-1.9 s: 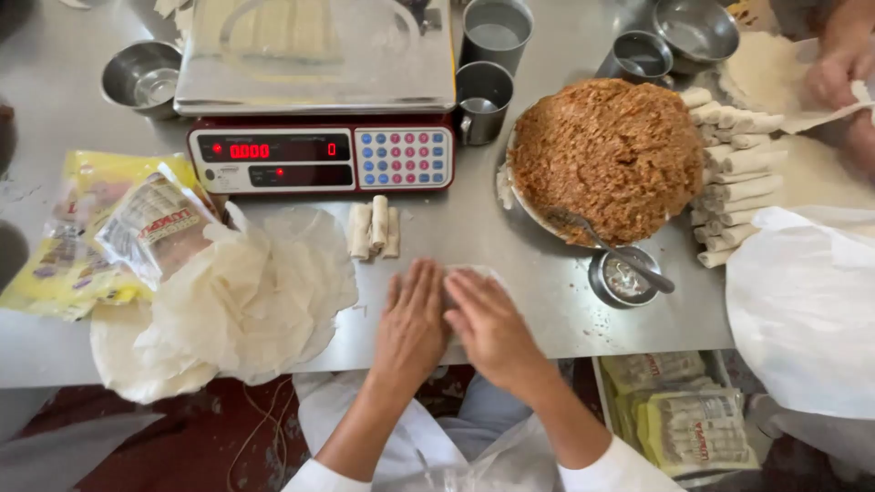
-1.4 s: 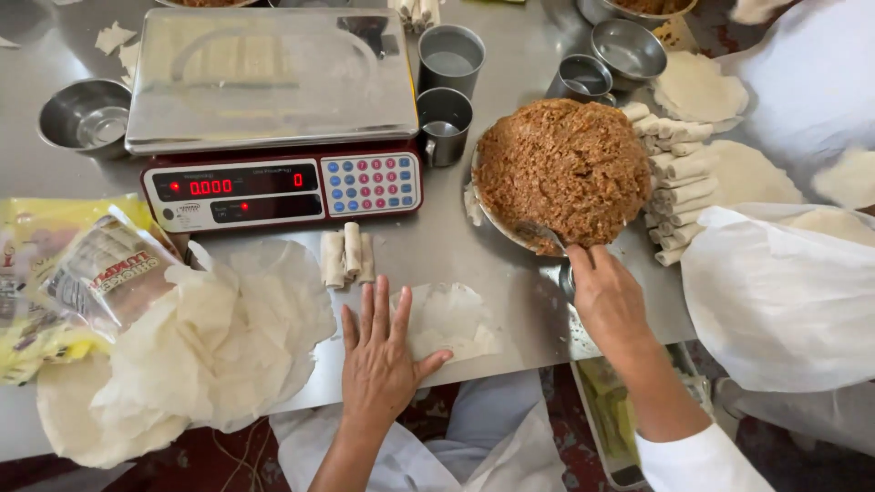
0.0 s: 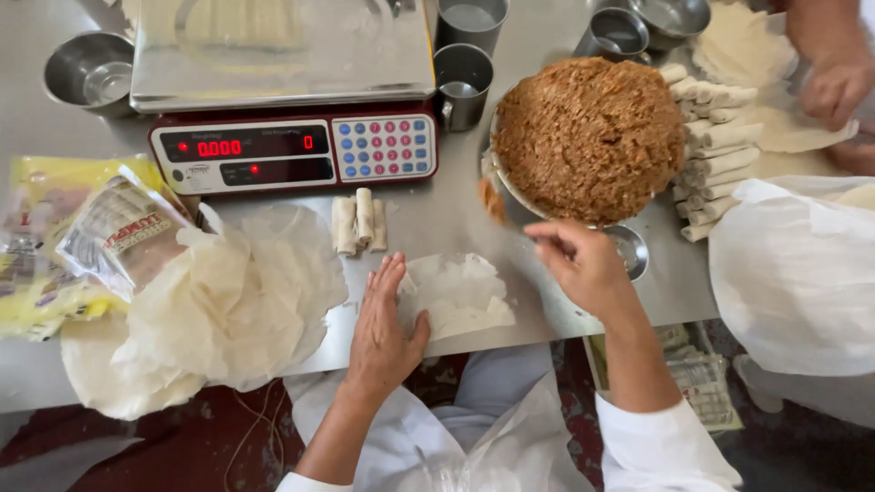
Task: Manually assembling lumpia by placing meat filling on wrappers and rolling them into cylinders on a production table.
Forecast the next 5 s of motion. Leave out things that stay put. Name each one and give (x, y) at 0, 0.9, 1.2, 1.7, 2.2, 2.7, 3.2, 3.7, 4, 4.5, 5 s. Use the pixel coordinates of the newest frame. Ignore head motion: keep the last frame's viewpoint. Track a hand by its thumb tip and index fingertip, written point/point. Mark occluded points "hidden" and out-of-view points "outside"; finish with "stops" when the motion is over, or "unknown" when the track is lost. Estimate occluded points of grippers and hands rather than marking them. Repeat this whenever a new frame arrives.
metal fork: (517, 223) (588, 226) stops
lumpia wrapper: (457, 295) (450, 289) (459, 294) (456, 294) (444, 285) (439, 296) (455, 289) (450, 293) (452, 294) (450, 285) (449, 276)
portion of meat filling: (491, 200) (465, 315) (462, 314) (462, 314) hidden hidden hidden hidden hidden hidden hidden
left hand: (424, 314)/(404, 264) (461, 314)/(459, 308) (412, 315)/(387, 290) (425, 326)/(387, 290) (488, 331)/(471, 299) (491, 349)/(478, 307) (476, 323)/(450, 275) (486, 336)/(447, 276) (451, 306)/(443, 261) (459, 317)/(463, 289) (453, 301)/(452, 296)
right hand: (540, 250)/(526, 232) (462, 314)/(466, 310) (512, 291)/(522, 280) (504, 311)/(528, 263) (479, 287)/(459, 249) (426, 282)/(434, 270) (547, 258)/(536, 246) (447, 297)/(425, 266) (480, 275)/(473, 269) (460, 315)/(468, 301) (462, 286)/(459, 283)

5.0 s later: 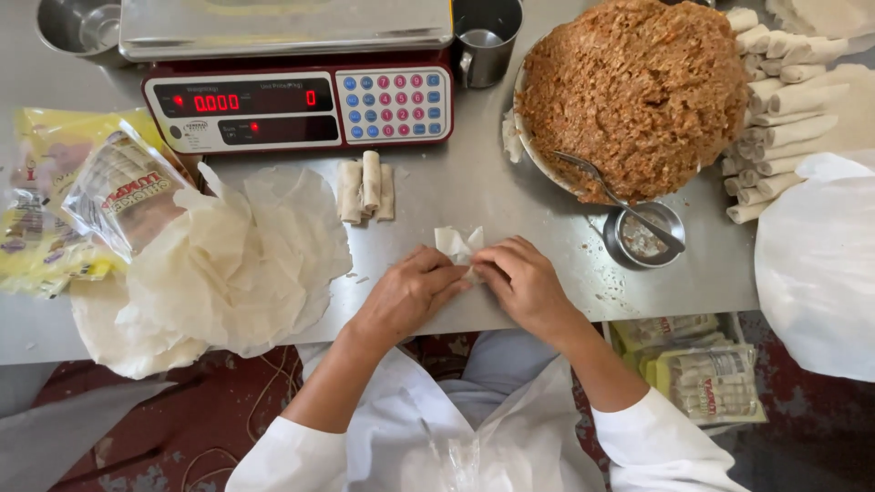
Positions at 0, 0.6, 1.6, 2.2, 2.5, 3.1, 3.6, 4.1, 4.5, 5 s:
lumpia wrapper: (461, 253) (457, 244) (461, 235) (443, 264) (349, 175) (358, 187) stops
lumpia wrapper: hidden hidden hidden hidden hidden (174, 265) (431, 327) (496, 269) (482, 263) (472, 285)
left hand: (465, 280)/(465, 274) (451, 268)/(459, 261) (455, 250)/(450, 222) (442, 278)/(440, 256) (372, 187)/(347, 181) (122, 243)/(123, 234) (453, 278)/(459, 274) (441, 303)/(448, 298) (492, 319)/(494, 287) (455, 255)/(454, 247)
right hand: (475, 264)/(472, 261) (464, 270)/(464, 259) (473, 250)/(470, 223) (448, 285)/(464, 232) (451, 276)/(459, 240) (448, 274)/(450, 259) (434, 319)/(453, 219) (525, 294)/(508, 290) (505, 321)/(500, 294) (543, 281)/(537, 277)

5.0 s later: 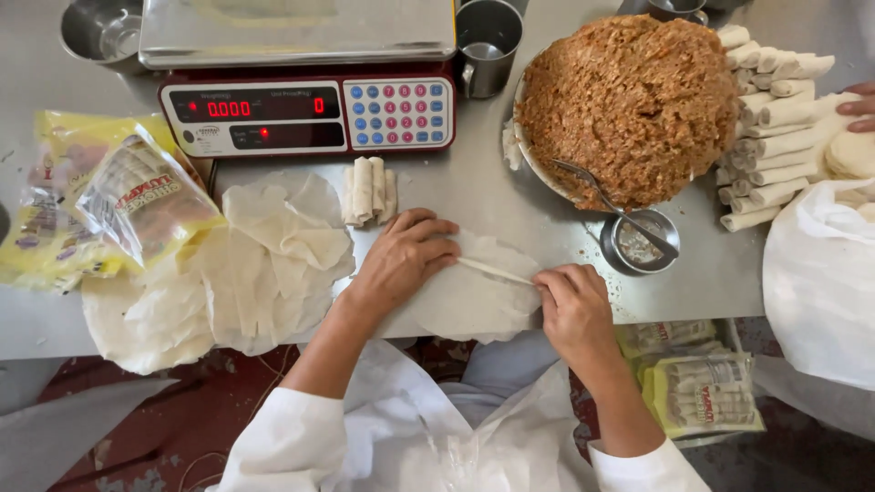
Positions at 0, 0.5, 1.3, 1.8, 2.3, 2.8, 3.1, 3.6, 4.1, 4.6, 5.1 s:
metal fork: (617, 209) (617, 209) (617, 209) (602, 195) (636, 182) (666, 237) (622, 225) (677, 197) (648, 201) (646, 199) (616, 212)
lumpia wrapper: (472, 287) (476, 247) (470, 258) (477, 273) (479, 275) stops
left hand: (456, 258)/(455, 250) (440, 287)/(447, 281) (454, 291)/(433, 240) (469, 304)/(444, 238) (467, 305)/(442, 240) (468, 304)/(442, 240) (466, 304)/(441, 243) (458, 300)/(432, 247) (442, 289)/(433, 260) (441, 291)/(437, 268) (426, 286)/(424, 253)
right hand: (541, 285)/(535, 280) (552, 279)/(536, 273) (434, 280)/(442, 244) (640, 243)/(619, 212) (632, 227)/(638, 192) (706, 250)/(685, 237) (665, 234)/(646, 226) (711, 234)/(695, 215) (691, 233)/(665, 215) (704, 235)/(663, 211) (645, 235)/(628, 219)

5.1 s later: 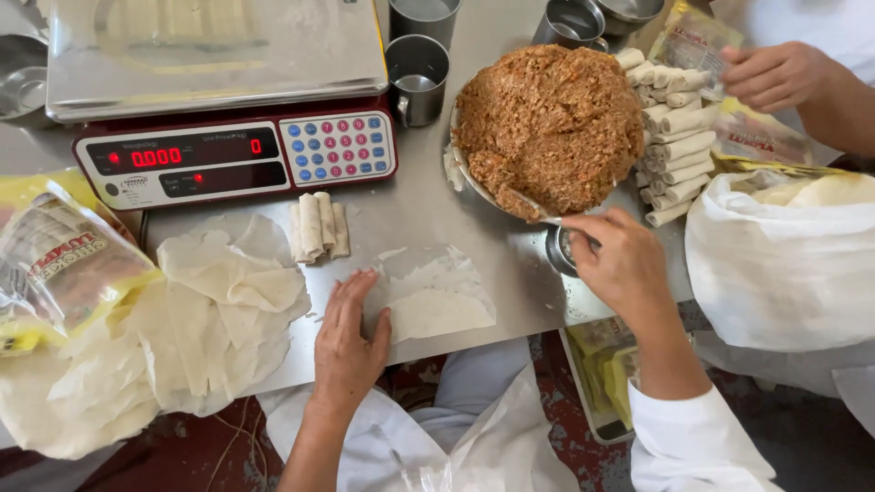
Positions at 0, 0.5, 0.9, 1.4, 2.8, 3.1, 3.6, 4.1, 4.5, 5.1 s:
metal fork: (550, 219) (477, 300) (568, 201) (564, 222) stops
lumpia wrapper: (436, 291) (427, 288) (429, 290) (428, 294) (419, 305) (418, 309) (417, 307) (413, 305) (415, 295) (411, 287)
portion of meat filling: (518, 204) (437, 313) (432, 315) (431, 317) hidden hidden hidden hidden hidden hidden
left hand: (380, 310)/(374, 278) (429, 318)/(425, 303) (412, 335)/(409, 297) (379, 308)/(373, 309) (465, 358)/(438, 320) (464, 375)/(435, 320) (416, 351)/(422, 312) (421, 360)/(419, 328) (419, 318)/(417, 315) (418, 331)/(421, 298)
right hand: (578, 236)/(561, 223) (524, 311)/(507, 315) (608, 229)/(586, 221) (475, 304)/(482, 306) (508, 292)/(520, 256) (513, 284)/(524, 233) (440, 338)/(439, 323) (432, 342)/(430, 339) (423, 339)/(425, 318) (429, 315)/(425, 301)

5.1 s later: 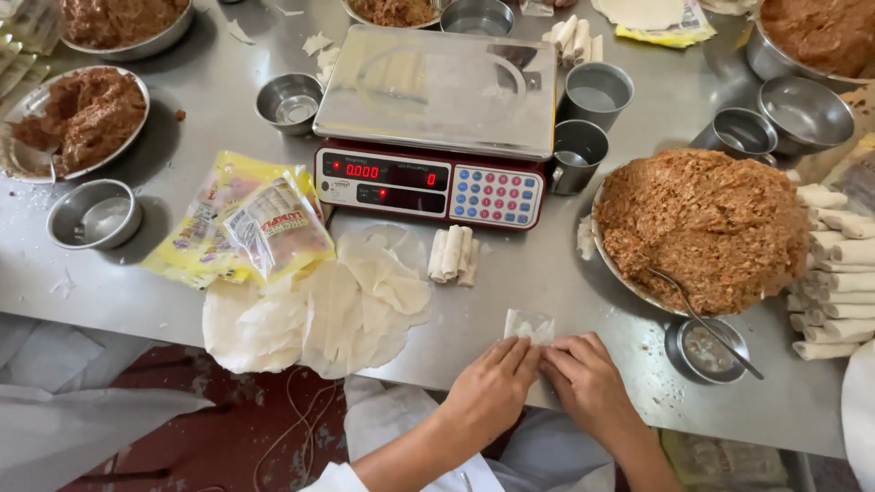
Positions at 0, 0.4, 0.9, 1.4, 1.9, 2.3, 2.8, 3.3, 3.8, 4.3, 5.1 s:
lumpia wrapper: (529, 332) (531, 331) (535, 319) (479, 241) (486, 258) stops
lumpia wrapper: (396, 280) (396, 280) (396, 280) (396, 280) (394, 278) (391, 275) (422, 244) (562, 334) (546, 387) (550, 348) (543, 340)
left hand: (524, 375)/(536, 346) (511, 347)/(532, 327) (531, 333)/(534, 303) (489, 252)/(485, 240) (410, 273)/(376, 255) (383, 244)/(379, 256) (404, 251)/(408, 238) (502, 306)/(494, 278) (534, 362)/(544, 362) (495, 357)/(504, 362) (552, 442)/(583, 369)
right hand: (542, 363)/(539, 349) (543, 356)/(542, 333) (543, 327)/(541, 304) (548, 337)/(556, 312) (544, 340)/(545, 323) (542, 340)/(543, 328) (531, 337)/(542, 310) (595, 336)/(586, 328) (608, 404)/(550, 308) (599, 381)/(574, 379) (638, 347)/(648, 330)

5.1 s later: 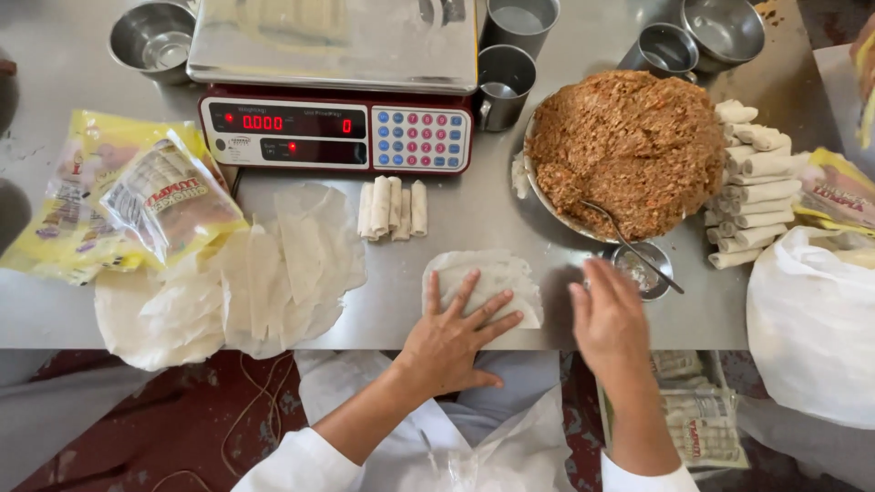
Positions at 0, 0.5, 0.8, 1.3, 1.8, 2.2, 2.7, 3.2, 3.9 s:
metal fork: (628, 243) (628, 243) (644, 227) (639, 228) (609, 223) (591, 249) (614, 266) (628, 248) (628, 248)
portion of meat filling: hidden hidden hidden hidden hidden (556, 229) (496, 317) stops
left hand: (500, 386)/(524, 312) (501, 393)/(525, 318) (494, 393)/(528, 319) (492, 389)/(524, 315) (491, 386)/(528, 314) (488, 327)/(482, 274) (484, 321)/(484, 309) (490, 328)/(492, 310) (499, 332)/(494, 307)
right hand: (573, 284)/(582, 265) (567, 255)/(568, 252) (678, 268)/(659, 237) (677, 271)/(654, 238) (634, 254)/(617, 231) (612, 271)/(598, 257) (627, 285)/(603, 278) (496, 333)/(505, 317) (501, 331)/(505, 314)

